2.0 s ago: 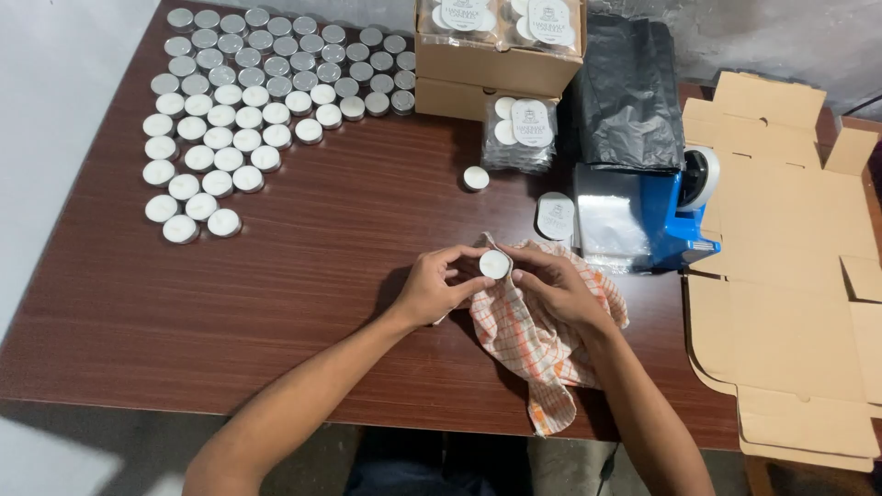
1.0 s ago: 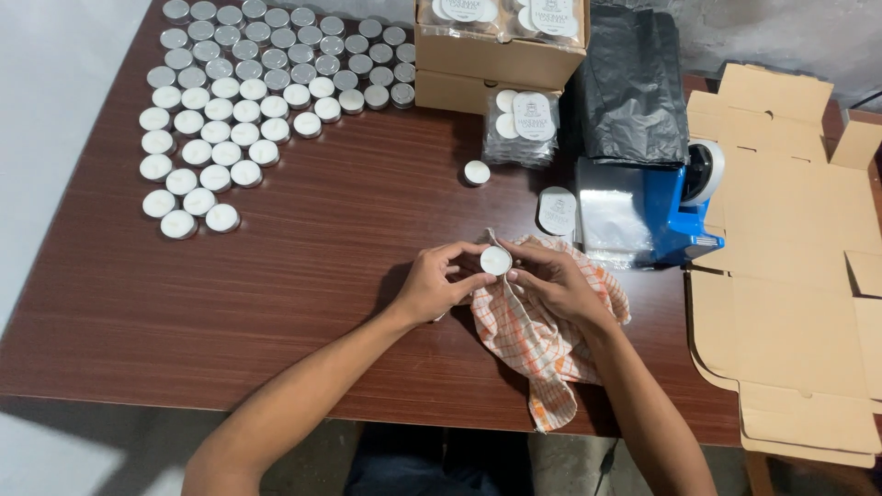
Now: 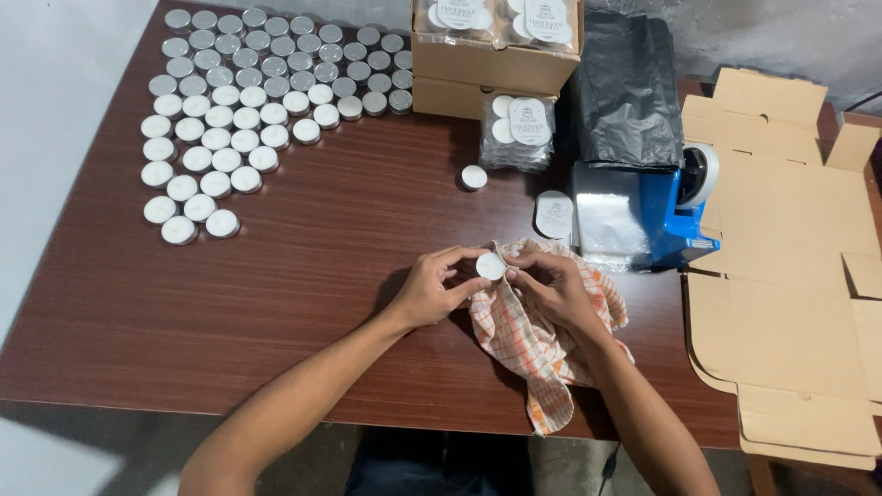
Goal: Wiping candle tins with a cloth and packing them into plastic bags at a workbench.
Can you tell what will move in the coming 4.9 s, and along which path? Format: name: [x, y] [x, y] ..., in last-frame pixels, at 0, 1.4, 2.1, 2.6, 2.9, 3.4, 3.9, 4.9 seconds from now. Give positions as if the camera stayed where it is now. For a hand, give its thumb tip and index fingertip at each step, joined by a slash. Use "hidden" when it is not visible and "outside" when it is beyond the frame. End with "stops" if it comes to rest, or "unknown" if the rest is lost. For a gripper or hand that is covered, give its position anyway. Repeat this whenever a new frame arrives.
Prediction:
right hand: [509, 275]/[506, 261] [500, 276]/[496, 244] [495, 280]/[493, 254] [508, 271]/[504, 257] [507, 271]/[504, 251] [497, 281]/[492, 250] [495, 281]/[491, 249] [500, 276]/[496, 259]

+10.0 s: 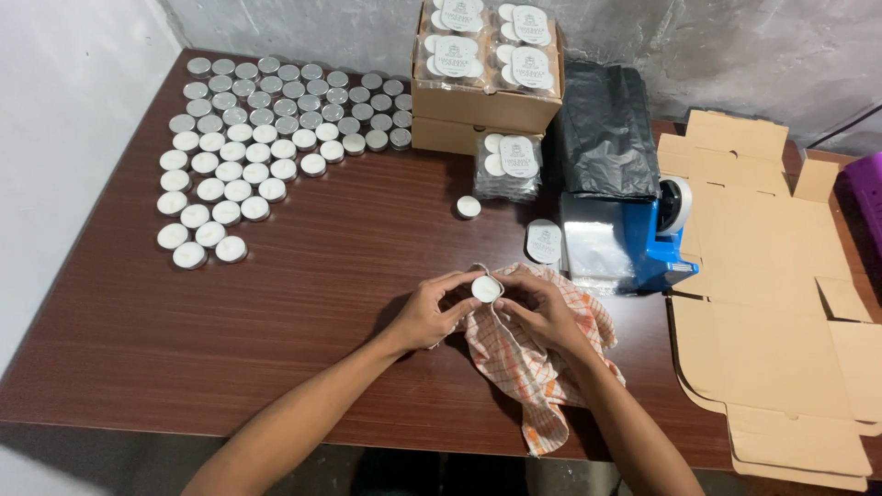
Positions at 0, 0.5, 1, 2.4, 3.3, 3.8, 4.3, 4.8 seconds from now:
white tealight candle in a metal tin: [485, 288] [483, 293] [484, 292] [483, 290] [481, 289] [438, 235] [440, 208] [448, 208]
left hand: [480, 301]/[486, 274] [484, 309]/[480, 278] [483, 310]/[478, 279] [481, 303]/[488, 274] [483, 306]/[479, 277] [441, 253]/[431, 227] [441, 221]/[431, 204] [419, 234]/[403, 211]

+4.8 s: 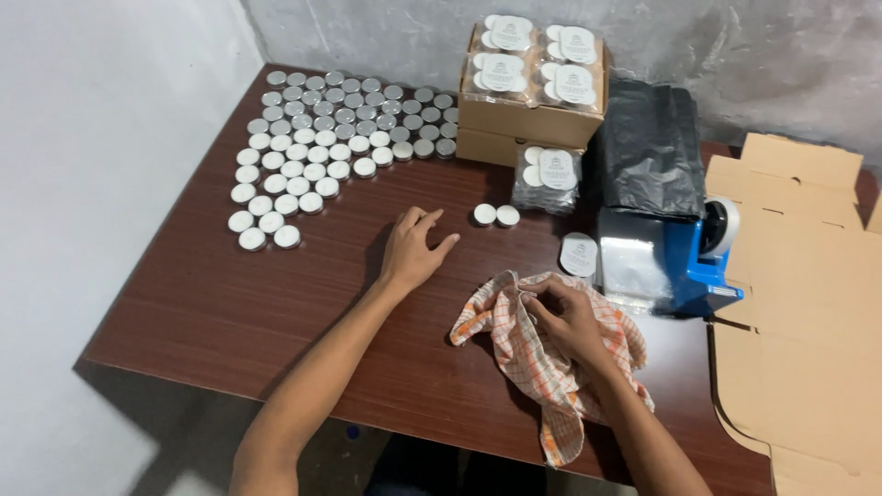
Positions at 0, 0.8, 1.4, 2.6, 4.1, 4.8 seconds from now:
white tealight candle in a metal tin: [287, 237] [287, 236] [507, 278] [514, 288] stops
left hand: [455, 237]/[442, 215] [303, 244]/[274, 251] [505, 296]/[504, 267] [513, 304]/[511, 273] stops
right hand: [519, 302]/[517, 292] [517, 298]/[517, 287] [538, 284]/[533, 266] [522, 303]/[518, 275] [523, 307]/[520, 292] [528, 304]/[524, 292]

